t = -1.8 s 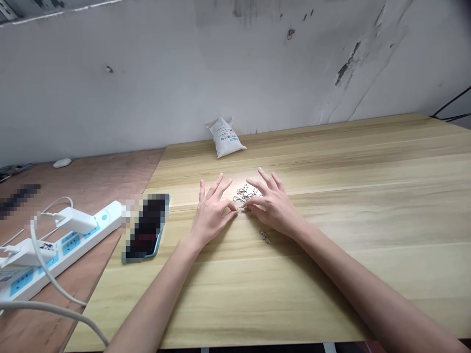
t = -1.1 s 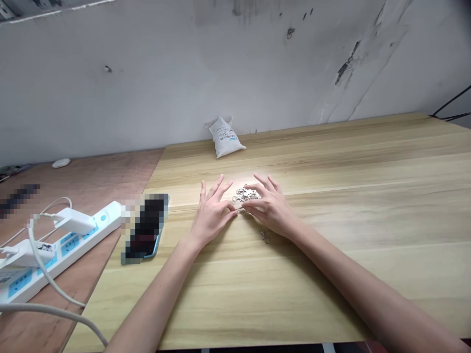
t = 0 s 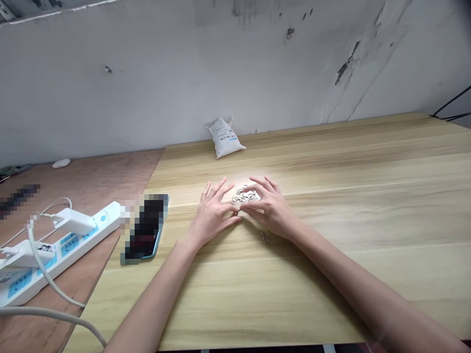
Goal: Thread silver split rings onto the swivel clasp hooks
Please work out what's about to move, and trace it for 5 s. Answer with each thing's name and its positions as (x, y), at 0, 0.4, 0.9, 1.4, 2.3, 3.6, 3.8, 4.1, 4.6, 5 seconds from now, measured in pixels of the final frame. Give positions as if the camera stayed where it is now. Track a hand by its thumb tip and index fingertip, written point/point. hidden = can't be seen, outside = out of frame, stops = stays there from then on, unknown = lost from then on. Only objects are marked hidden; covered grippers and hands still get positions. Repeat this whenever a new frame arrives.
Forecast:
silver split ring: (236, 213) (234, 213) (235, 212) (234, 214) (211, 230) hidden hidden hidden hidden hidden
silver swivel clasp: (263, 235) (263, 235) (263, 235) (263, 235) (263, 235) (258, 229) (258, 228) (257, 228) (256, 227) (253, 224)
left hand: (241, 216)/(237, 214) (240, 216)/(233, 215) (238, 216)/(238, 211) (238, 219)/(235, 214) (209, 228)/(207, 220) (238, 211)/(239, 212) (236, 212)/(237, 215) (233, 211)/(233, 215) (229, 207)/(232, 205) (238, 213)/(239, 217)
right hand: (244, 207)/(241, 211) (244, 208)/(241, 212) (244, 208)/(238, 211) (244, 208)/(240, 212) (252, 203)/(252, 206) (271, 234)/(272, 235) (271, 233)/(273, 234) (270, 233)/(272, 234) (268, 231)/(271, 231) (262, 226)/(264, 228)

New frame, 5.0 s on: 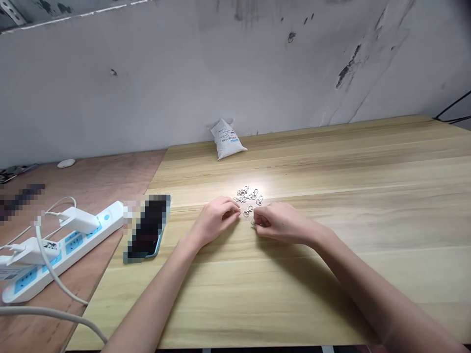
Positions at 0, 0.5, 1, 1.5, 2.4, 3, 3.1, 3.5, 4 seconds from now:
silver swivel clasp: (253, 225) (246, 214) (244, 216) (243, 217) stops
left hand: (238, 213)/(240, 217) (235, 211)/(239, 212) (236, 210)/(236, 211) (234, 214)/(235, 216) (231, 212)/(231, 214) (228, 217)/(227, 221) (227, 218)/(226, 223) (233, 220)/(228, 225) (236, 221)/(232, 224)
right hand: (262, 227)/(265, 229) (251, 216)/(251, 220) (249, 211)/(249, 213) (246, 212)/(248, 215) stops

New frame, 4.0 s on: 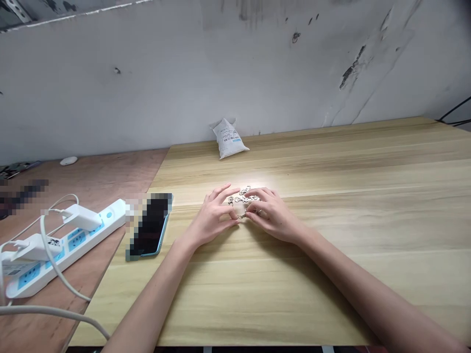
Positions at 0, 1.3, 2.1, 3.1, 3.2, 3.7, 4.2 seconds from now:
left hand: (238, 220)/(234, 223) (239, 213)/(236, 208) (236, 213)/(234, 214) (149, 230)/(137, 222) (147, 235)/(133, 231) (153, 235)/(136, 239) (141, 214)/(135, 217)
right hand: (249, 213)/(249, 217) (240, 215)/(237, 215) (242, 214)/(240, 217) (247, 208)/(247, 214) stops

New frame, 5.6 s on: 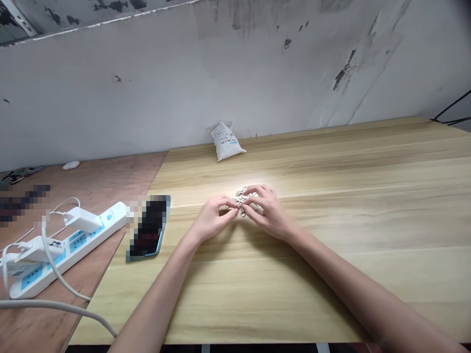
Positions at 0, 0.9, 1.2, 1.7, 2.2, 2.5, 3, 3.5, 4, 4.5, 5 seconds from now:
silver swivel clasp: (242, 211) (237, 207) (242, 212) (243, 221) (243, 230) stops
silver swivel clasp: hidden hidden hidden hidden hidden hidden (240, 203) (242, 202) (237, 205) (238, 207) (239, 243)
silver split ring: hidden (233, 204) (233, 204) (228, 219) stops
left hand: (240, 210)/(242, 212) (231, 207)/(234, 207) (230, 207)/(233, 208) (225, 221)/(227, 224) (225, 200)/(229, 205) (231, 205)/(233, 206) (238, 206)/(240, 205) (234, 204)/(240, 206) (232, 203)/(236, 204) (232, 210)/(235, 213) (218, 215)/(219, 218)
right hand: (244, 207)/(242, 210) (239, 212)/(237, 207) (242, 209)/(246, 213) (235, 226)/(231, 229) (243, 209)/(243, 215) (240, 208)/(237, 202) (245, 203)/(246, 211) (245, 202)/(246, 214) (241, 209)/(241, 205) (242, 207)/(240, 209) (244, 211)/(243, 215)

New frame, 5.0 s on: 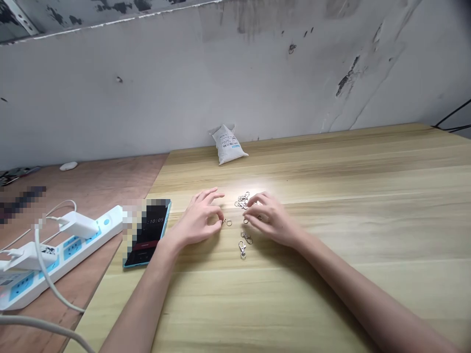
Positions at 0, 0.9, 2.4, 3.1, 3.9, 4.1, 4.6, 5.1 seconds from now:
left hand: (220, 221)/(221, 224) (237, 208)/(238, 209) (241, 213)/(240, 219) (235, 210)/(236, 214) (234, 207)/(236, 209) (235, 208)/(237, 209) (235, 209)/(238, 211) (235, 212)/(236, 214)
right hand: (248, 217)/(247, 221) (243, 210)/(243, 210) (246, 211)/(244, 214) (244, 212)/(246, 215) (242, 210)/(243, 214) (242, 210)/(242, 210) (242, 210)/(243, 225) (241, 213)/(239, 207)

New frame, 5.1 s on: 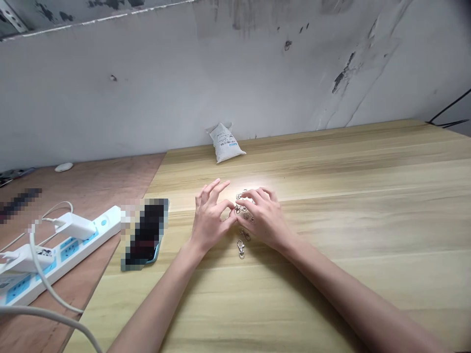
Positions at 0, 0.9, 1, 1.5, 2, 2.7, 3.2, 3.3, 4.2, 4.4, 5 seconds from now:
silver swivel clasp: (238, 210) (235, 210) (234, 216) (232, 233) (232, 233) (244, 239) (255, 244) stops
left hand: (232, 209)/(233, 212) (231, 206)/(232, 209) (231, 205)/(231, 207) (222, 213)/(224, 211) (229, 217)/(232, 211) (220, 225)/(222, 225) (226, 228)/(226, 226) (228, 229)/(227, 230) (239, 210)/(242, 208) (236, 209)/(238, 210) (235, 208)/(236, 210)
right hand: (239, 210)/(237, 204) (237, 216)/(235, 219) (235, 219)/(233, 221) (249, 207)/(247, 211) (238, 233)/(234, 232) (241, 240)/(245, 244) (250, 220)/(249, 224) (247, 220)/(249, 225) (242, 205)/(247, 204) (241, 205)/(246, 204) (240, 209)/(240, 210)

